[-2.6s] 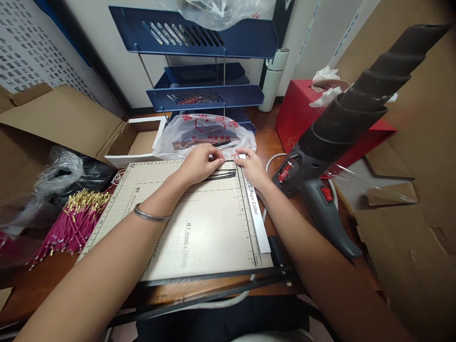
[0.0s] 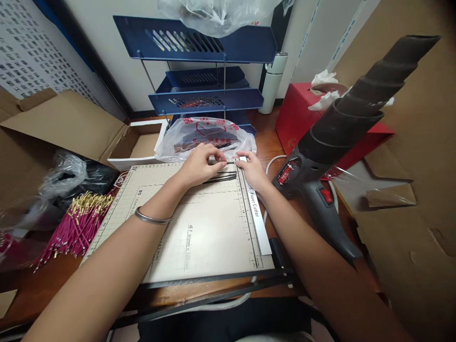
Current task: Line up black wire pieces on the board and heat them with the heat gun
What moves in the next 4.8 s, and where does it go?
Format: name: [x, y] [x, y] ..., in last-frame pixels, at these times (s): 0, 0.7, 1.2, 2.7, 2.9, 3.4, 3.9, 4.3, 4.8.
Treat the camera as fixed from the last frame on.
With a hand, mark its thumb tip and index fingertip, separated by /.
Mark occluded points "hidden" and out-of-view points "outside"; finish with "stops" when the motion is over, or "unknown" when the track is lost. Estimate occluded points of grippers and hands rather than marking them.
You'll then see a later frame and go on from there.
left hand: [225, 164]/[224, 163] [224, 167]/[221, 170] [225, 166]/[221, 168] [225, 164]/[221, 166] [224, 164]/[221, 167] [224, 166]/[222, 166] [226, 175]/[222, 178] [223, 171]/[221, 174] [224, 169]/[220, 172]

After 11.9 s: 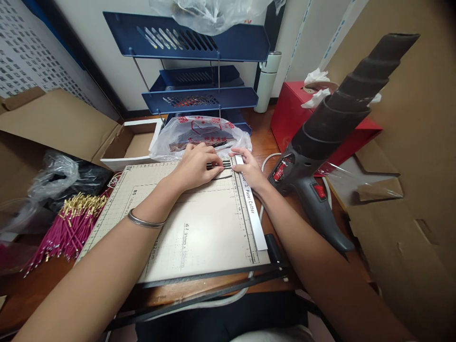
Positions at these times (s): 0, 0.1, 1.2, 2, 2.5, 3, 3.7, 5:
right hand: [232, 168]/[231, 150] [232, 168]/[231, 151] [227, 173]/[230, 150] [228, 173]/[228, 168] [228, 173]/[228, 175] [228, 172]/[229, 175] [234, 168]/[238, 147] [232, 170]/[234, 149]

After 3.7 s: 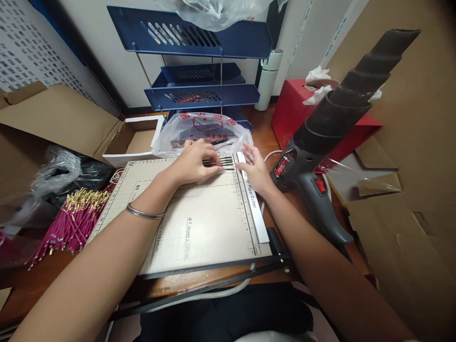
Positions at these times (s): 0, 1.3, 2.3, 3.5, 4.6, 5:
left hand: [224, 170]/[217, 170] [225, 167]/[221, 170] [225, 167]/[222, 170] [220, 157]/[218, 160] [224, 157]/[221, 160] [224, 158]/[221, 160]

